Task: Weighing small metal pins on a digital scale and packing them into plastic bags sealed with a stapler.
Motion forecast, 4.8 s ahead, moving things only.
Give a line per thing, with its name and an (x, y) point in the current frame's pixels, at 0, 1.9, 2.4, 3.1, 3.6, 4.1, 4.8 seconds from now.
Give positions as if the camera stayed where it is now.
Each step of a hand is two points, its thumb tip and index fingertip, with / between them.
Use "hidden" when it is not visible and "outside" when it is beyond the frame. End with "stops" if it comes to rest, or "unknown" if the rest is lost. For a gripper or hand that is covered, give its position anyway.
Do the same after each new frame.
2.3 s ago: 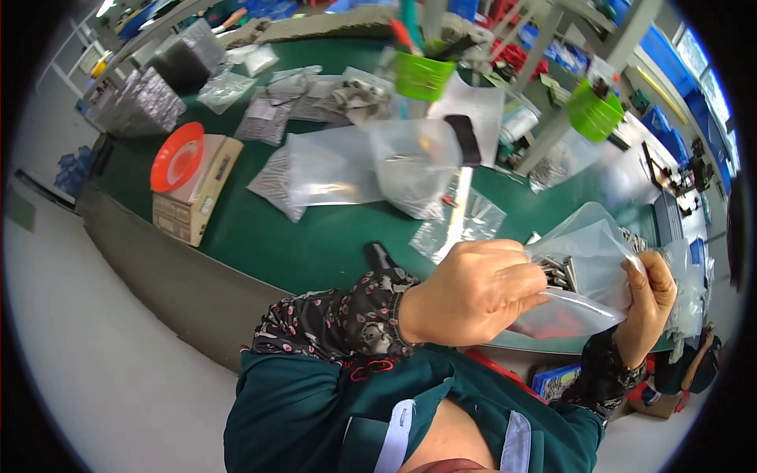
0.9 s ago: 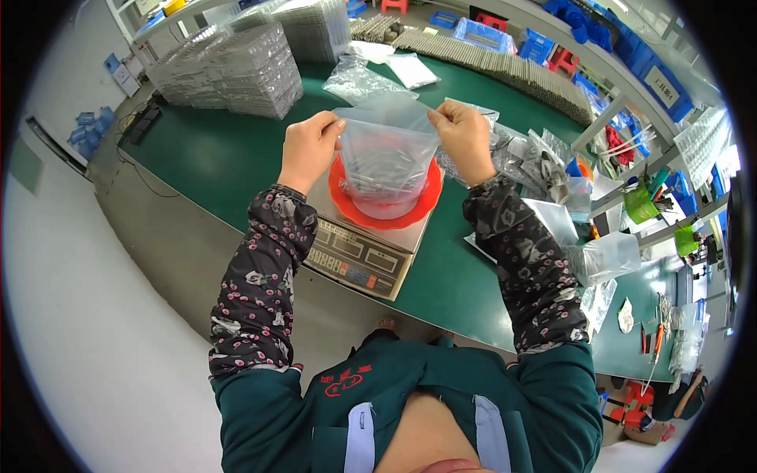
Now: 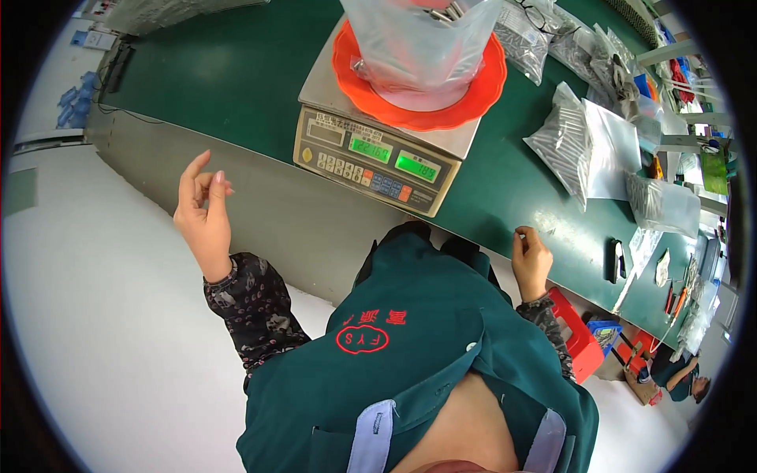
translucent plastic bag of metal pins: (420, 45) (420, 45) (420, 45) (420, 45) (415, 35) (430, 34) (481, 21)
left hand: (216, 172)/(206, 151) (194, 92)/(187, 62) (203, 191)/(189, 166) (293, 4)/outside (329, 23)/outside (315, 5)/outside outside
right hand: (516, 235)/(518, 234) (671, 194)/(668, 189) (653, 188)/(654, 185) outside (525, 9)/outside (575, 25)/outside (577, 15)/(588, 13)

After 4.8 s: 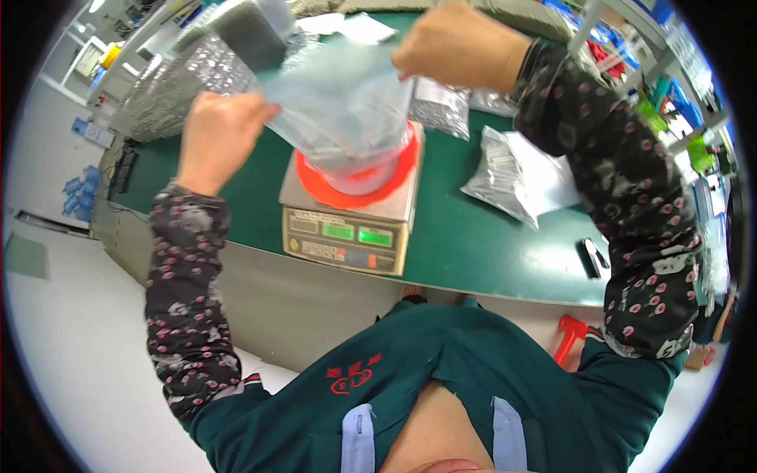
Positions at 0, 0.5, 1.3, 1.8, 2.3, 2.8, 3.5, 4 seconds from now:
translucent plastic bag of metal pins: (347, 116) (522, 208) (515, 251) (515, 252) (510, 248) (492, 255) (496, 257) (506, 260)
left hand: (275, 110)/(253, 119) (468, 194)/(461, 192) (480, 251)/(476, 245) (491, 247)/(493, 243) (473, 223)/(474, 231) (467, 219)/(458, 237) (459, 214)/(466, 233) (472, 225)/(472, 235)
right hand: (407, 73)/(416, 65) (593, 208)/(595, 207) (550, 264)/(549, 240) (561, 249)/(553, 248) (557, 235)/(555, 234) (531, 232)/(527, 246) (538, 235)/(534, 247) (552, 246)/(545, 249)

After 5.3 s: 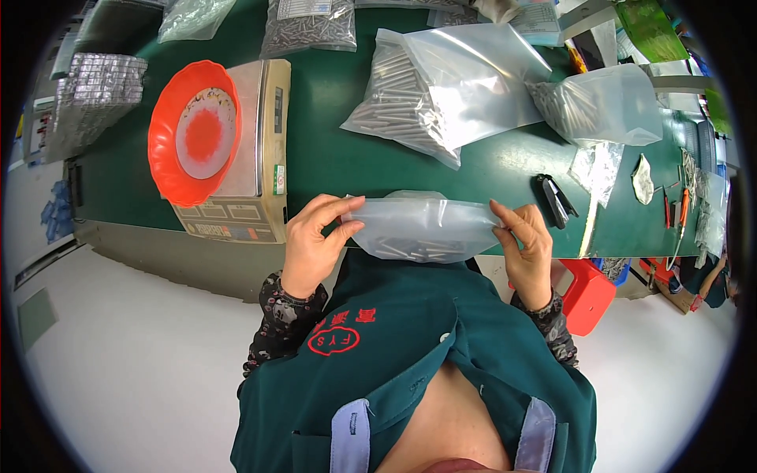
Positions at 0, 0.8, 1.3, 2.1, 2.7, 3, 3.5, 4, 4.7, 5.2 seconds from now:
translucent plastic bag of metal pins: (422, 227) (421, 230) (420, 230) (422, 230) (440, 228) (434, 237) (428, 231) (420, 224) (417, 225) (409, 222)
black stapler: (555, 200) (555, 200) (555, 200) (555, 200) (555, 200) (535, 187) (546, 195) (500, 179) (478, 176) (467, 171)
left hand: (360, 226)/(360, 201) (350, 218)/(352, 218) (363, 234)/(367, 215) (356, 226)/(355, 217) (445, 232)/(435, 217) (428, 231)/(418, 216) (436, 225)/(427, 211) (439, 219)/(437, 200) (438, 220)/(452, 173) (408, 219)/(408, 198)
right hand: (497, 232)/(492, 209) (497, 231)/(493, 230) (490, 245)/(481, 220) (490, 232)/(489, 226) (490, 224)/(490, 212) (530, 200)/(559, 176) (550, 182)/(544, 175) (483, 158)/(497, 165) (459, 156)/(483, 163) (442, 149)/(465, 160)

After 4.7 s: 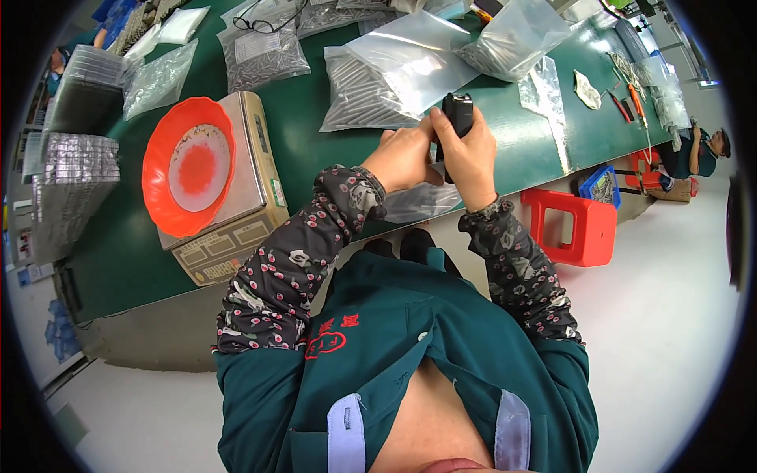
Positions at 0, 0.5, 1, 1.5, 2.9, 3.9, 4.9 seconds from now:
translucent plastic bag of metal pins: (420, 197) (413, 194) (414, 194) (413, 195) (419, 193) (427, 184) (420, 194)
black stapler: (454, 128) (444, 128) (412, 143) (406, 138) (405, 139) (472, 106) hidden
empty translucent plastic bag: (414, 61) (414, 61) (414, 61) (414, 61) (414, 61) (414, 61) (432, 33)
left hand: (438, 181)/(432, 138) (411, 187)/(404, 173) (367, 201)/(356, 201) (363, 187)/(364, 173) (368, 200)/(368, 197) (385, 227)/(358, 189) (421, 234)/(381, 177)
right hand: (431, 112)/(453, 117) (416, 113)/(437, 120) (383, 132)/(409, 134) (375, 128)/(401, 133) (376, 127)/(399, 134) (478, 76)/(467, 84) (474, 62)/(464, 47)

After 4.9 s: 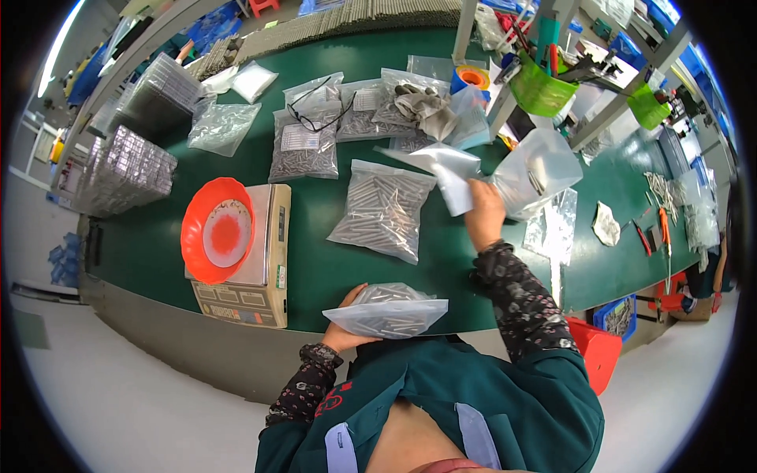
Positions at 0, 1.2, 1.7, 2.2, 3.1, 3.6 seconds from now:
translucent plastic bag of metal pins: (387, 312) (395, 289) (445, 221) (426, 200) (442, 172) (442, 172)
empty translucent plastic bag: (440, 167) (409, 63) stops
left hand: (383, 342)/(365, 286) (386, 320)/(380, 280) (434, 228)/(422, 224) (388, 250)/(409, 208) (390, 214)/(397, 177) (541, 250)/(556, 230)
right hand: (475, 200)/(469, 184) (408, 323)/(413, 274) (463, 219)/(461, 218) (444, 191)/(453, 194) (490, 255)/(491, 238) (630, 218)/(627, 213)

